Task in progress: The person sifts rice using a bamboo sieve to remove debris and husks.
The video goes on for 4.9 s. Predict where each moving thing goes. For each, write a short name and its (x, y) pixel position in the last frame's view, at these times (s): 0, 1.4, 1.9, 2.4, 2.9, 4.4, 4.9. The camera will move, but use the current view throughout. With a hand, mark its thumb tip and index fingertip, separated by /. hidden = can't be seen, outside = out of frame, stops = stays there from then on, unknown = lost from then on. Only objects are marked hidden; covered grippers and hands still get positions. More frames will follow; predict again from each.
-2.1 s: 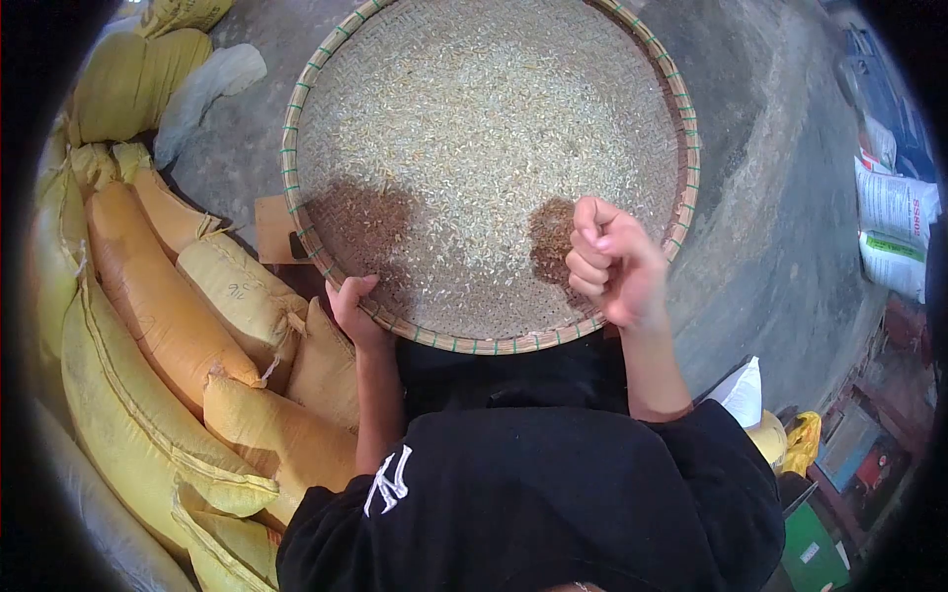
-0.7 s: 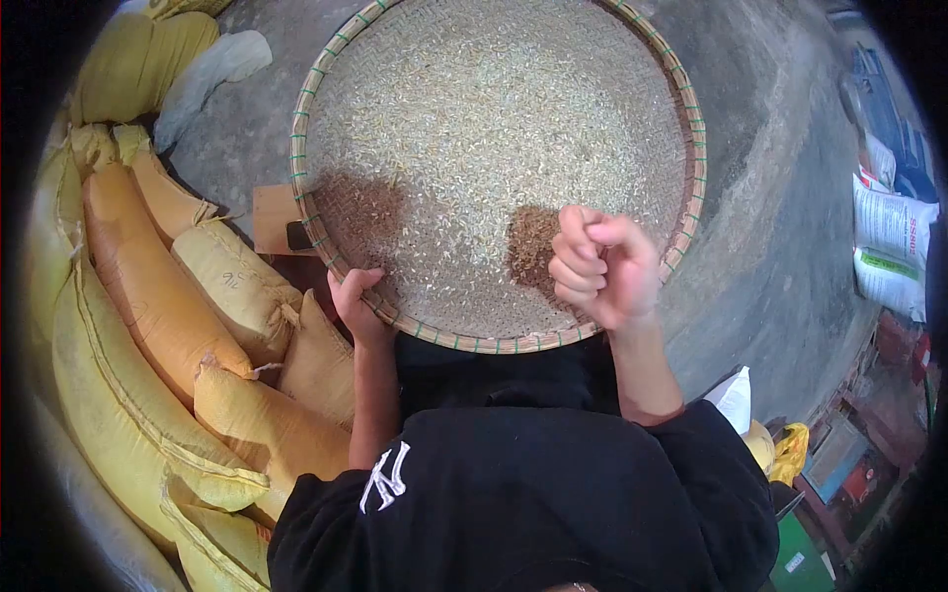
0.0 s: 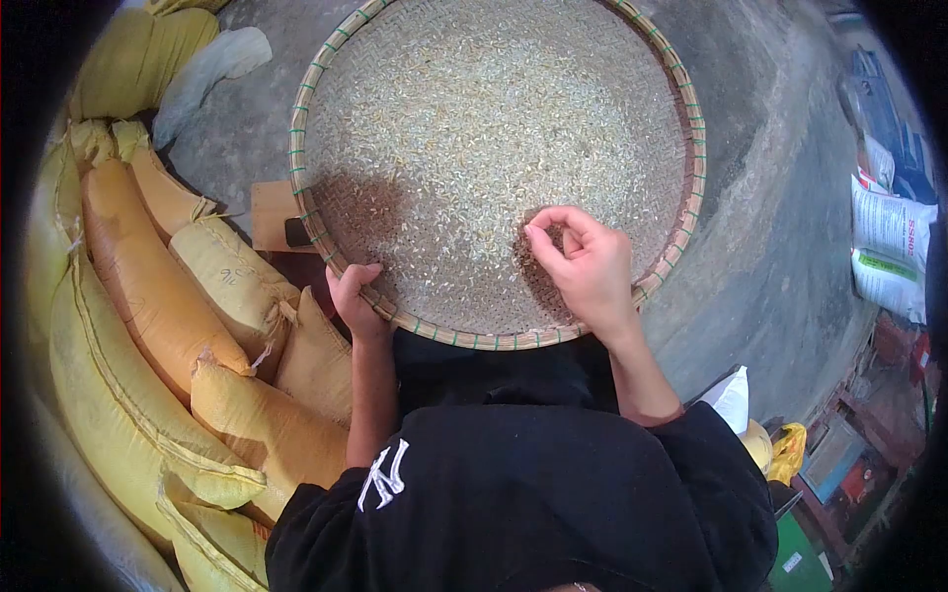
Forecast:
right hand: (540, 233)/(543, 229) (571, 221)/(562, 243) (492, 237)/(496, 228) (561, 236)/(560, 246) (502, 255)/(502, 245) (479, 235)/(476, 225) (472, 231)/(473, 220)

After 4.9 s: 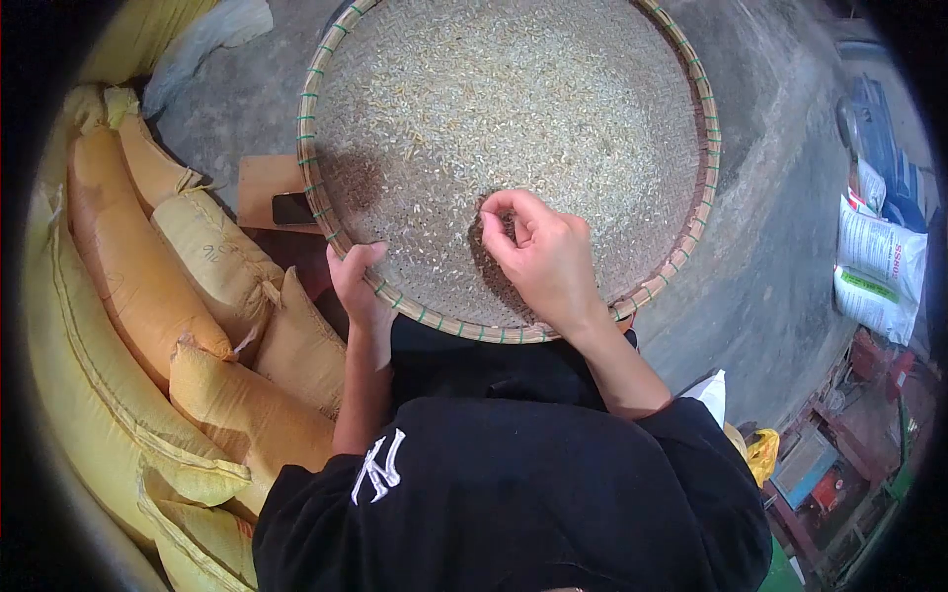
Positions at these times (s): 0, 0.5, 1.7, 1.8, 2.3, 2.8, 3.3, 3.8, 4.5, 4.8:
right hand: (493, 219)/(494, 208) (505, 224)/(505, 215) (610, 192)/(620, 222) (577, 191)/(582, 217) (513, 182)/(516, 177) (628, 195)/(628, 212) (541, 196)/(539, 188) (616, 195)/(604, 206) (601, 193)/(593, 197) (657, 199)/(652, 215)

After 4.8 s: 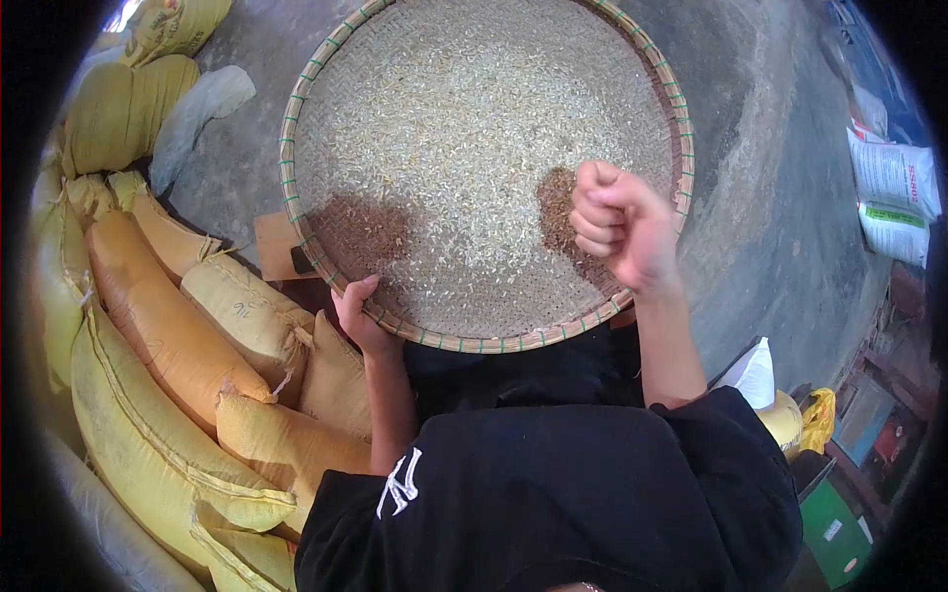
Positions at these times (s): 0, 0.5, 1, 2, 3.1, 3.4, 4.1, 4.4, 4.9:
right hand: (607, 183)/(608, 199) (520, 185)/(529, 182) (593, 177)/(593, 188) (550, 175)/(551, 177) (472, 206)/(477, 202) (523, 204)/(519, 206) (538, 178)/(528, 197) (517, 192)/(514, 192) (520, 193)/(522, 196)

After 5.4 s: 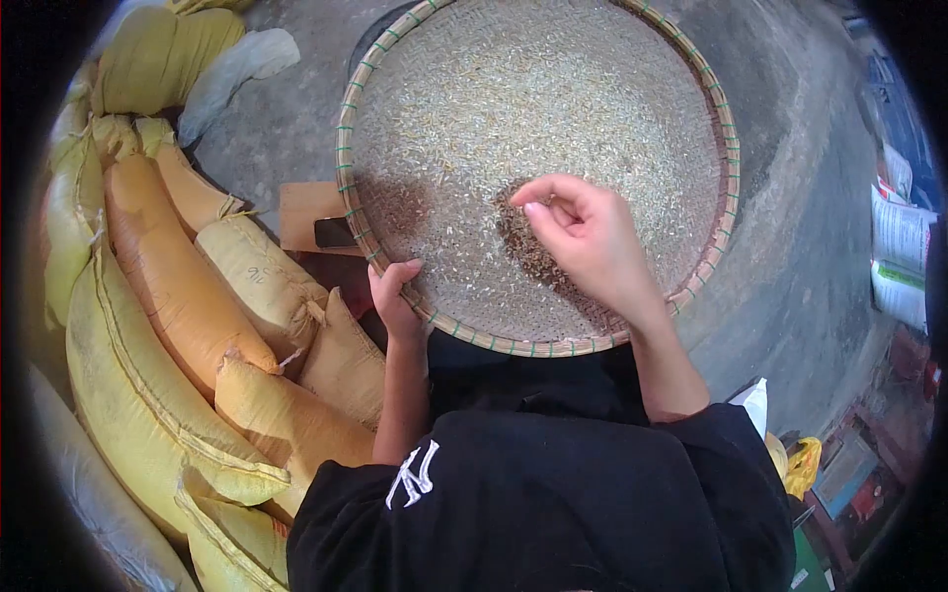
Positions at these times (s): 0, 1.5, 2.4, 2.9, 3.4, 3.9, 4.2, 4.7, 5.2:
left hand: (406, 264)/(403, 232) (409, 265)/(403, 224) (407, 266)/(405, 225) (409, 265)/(405, 222) (409, 264)/(405, 223) (409, 262)/(407, 222) (409, 264)/(408, 225) (412, 272)/(408, 225) (418, 286)/(405, 244)
right hand: (537, 211)/(525, 206) (508, 206)/(499, 204) (581, 191)/(579, 204) (484, 206)/(483, 196) (473, 204)/(476, 195) (480, 203)/(482, 191) (483, 196)/(489, 197) (461, 190)/(452, 185) (442, 193)/(445, 186)

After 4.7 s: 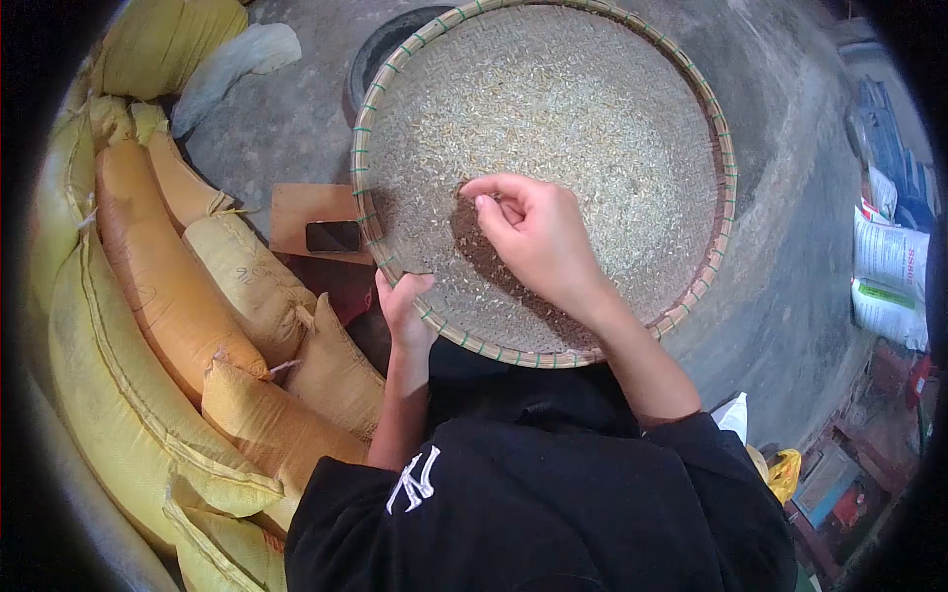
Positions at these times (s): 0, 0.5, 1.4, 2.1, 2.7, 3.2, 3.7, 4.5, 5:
left hand: (422, 281)/(419, 233) (425, 296)/(413, 253) (428, 288)/(423, 247) (429, 287)/(422, 236) stops
right hand: (485, 203)/(474, 197) (463, 204)/(466, 197) (537, 149)/(534, 169) (479, 191)/(476, 177) (552, 152)/(551, 165) (496, 178)/(489, 182) (483, 191)/(487, 192) (504, 181)/(501, 190) (486, 192)/(491, 186)

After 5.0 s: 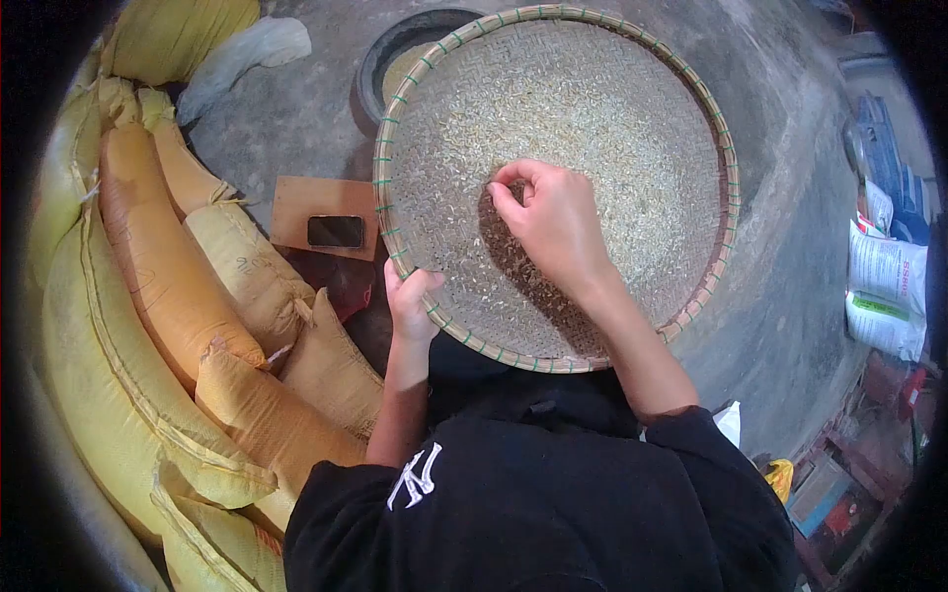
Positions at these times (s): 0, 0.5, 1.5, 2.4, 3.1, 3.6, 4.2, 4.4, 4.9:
right hand: (496, 189)/(501, 183) (599, 161)/(607, 187) (512, 162)/(511, 158) (519, 158)/(510, 161) (513, 161)/(519, 165) (524, 169)/(517, 175) (507, 184)/(511, 184) (521, 183)/(518, 186) (524, 170)/(523, 169)

